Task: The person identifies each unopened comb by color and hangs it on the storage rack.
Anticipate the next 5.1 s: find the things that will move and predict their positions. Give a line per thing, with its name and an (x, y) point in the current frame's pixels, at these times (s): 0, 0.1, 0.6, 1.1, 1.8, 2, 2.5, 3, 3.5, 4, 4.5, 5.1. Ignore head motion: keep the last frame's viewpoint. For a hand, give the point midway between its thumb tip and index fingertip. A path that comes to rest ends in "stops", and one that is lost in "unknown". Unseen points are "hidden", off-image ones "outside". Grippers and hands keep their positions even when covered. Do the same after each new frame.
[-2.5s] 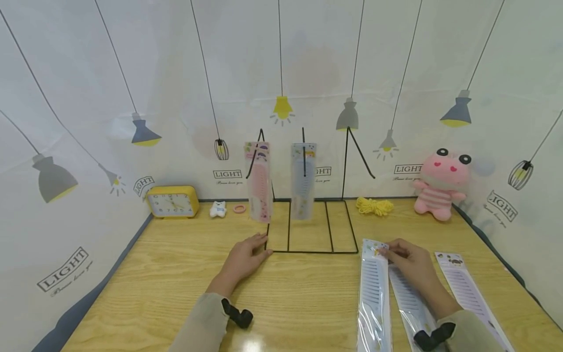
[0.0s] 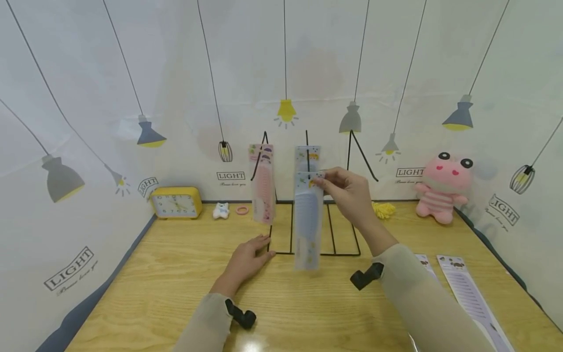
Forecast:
blue comb in clear packet: (308, 221) (308, 221) (305, 214) (305, 200) (306, 189) (311, 186) stops
right hand: (316, 180) (315, 180) (315, 176) (312, 167) (319, 162) (325, 174) (356, 202) (389, 232) (394, 250) stops

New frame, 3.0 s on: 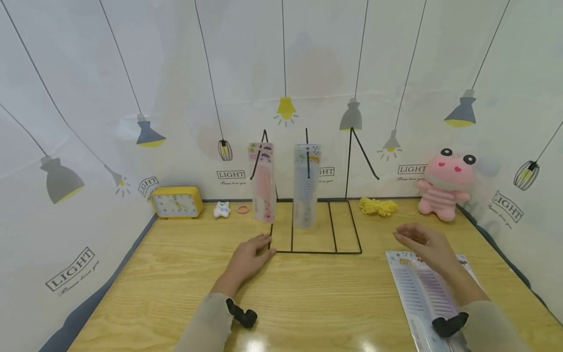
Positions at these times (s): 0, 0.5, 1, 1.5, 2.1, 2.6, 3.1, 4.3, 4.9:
blue comb in clear packet: (414, 303) (414, 303) (414, 303) (414, 302) (414, 300) (415, 292) (416, 291) (330, 236) (313, 228)
right hand: (391, 230) (395, 249) (394, 250) (394, 251) (398, 249) (408, 239) (411, 238) (332, 195) (316, 180)

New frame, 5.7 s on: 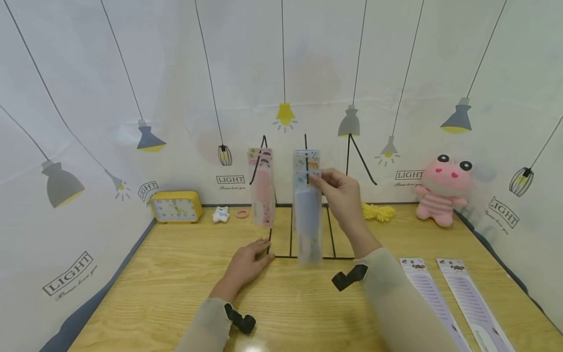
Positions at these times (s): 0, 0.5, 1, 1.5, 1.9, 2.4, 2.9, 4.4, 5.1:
blue comb in clear packet: (309, 217) (307, 201) stops
right hand: (310, 176) (308, 167) (312, 168) (335, 193) (358, 207) (398, 231) (407, 248) (409, 248) (412, 249)

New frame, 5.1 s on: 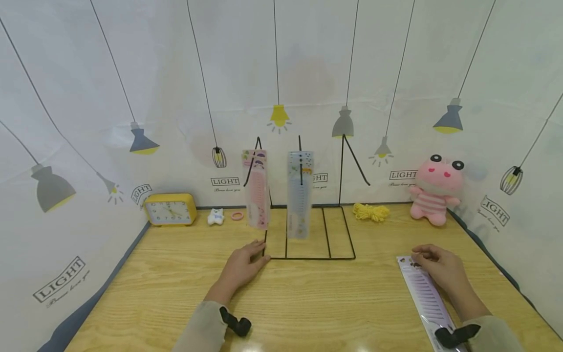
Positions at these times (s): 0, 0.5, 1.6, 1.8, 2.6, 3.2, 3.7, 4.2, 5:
purple comb in clear packet: (427, 303) (427, 303) (425, 294) (414, 285) (370, 233) (365, 229) (357, 212) (349, 193) (346, 192)
right hand: (406, 248) (405, 254) (400, 236) (397, 223) (375, 186) (370, 183) (361, 170) (354, 157) (380, 175)

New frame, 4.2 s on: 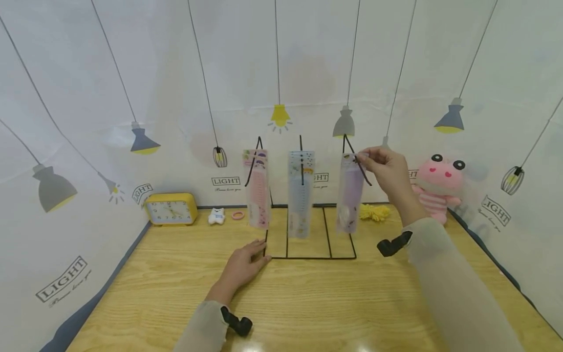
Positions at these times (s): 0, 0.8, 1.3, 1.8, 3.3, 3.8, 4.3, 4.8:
right hand: (355, 157) (381, 175) (404, 197) (416, 217) (450, 248) (441, 254) (445, 254) (446, 254)

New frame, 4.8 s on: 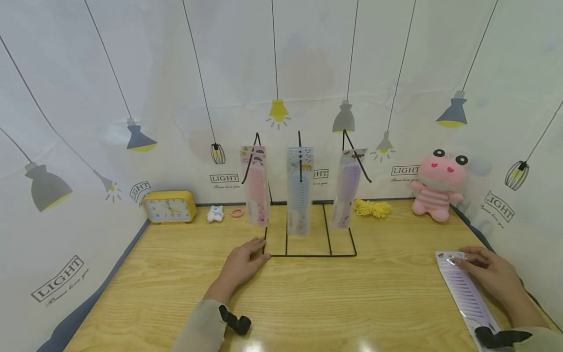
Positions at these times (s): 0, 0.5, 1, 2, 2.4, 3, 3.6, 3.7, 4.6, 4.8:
purple comb in clear packet: (469, 299) (468, 301) (469, 300) (469, 294) (398, 236) (382, 222) (381, 222) (380, 221) (351, 205) (354, 205)
right hand: (448, 251) (449, 255) (450, 254) (447, 237) (401, 193) (378, 180) (377, 180) (377, 180) (360, 192) (360, 196)

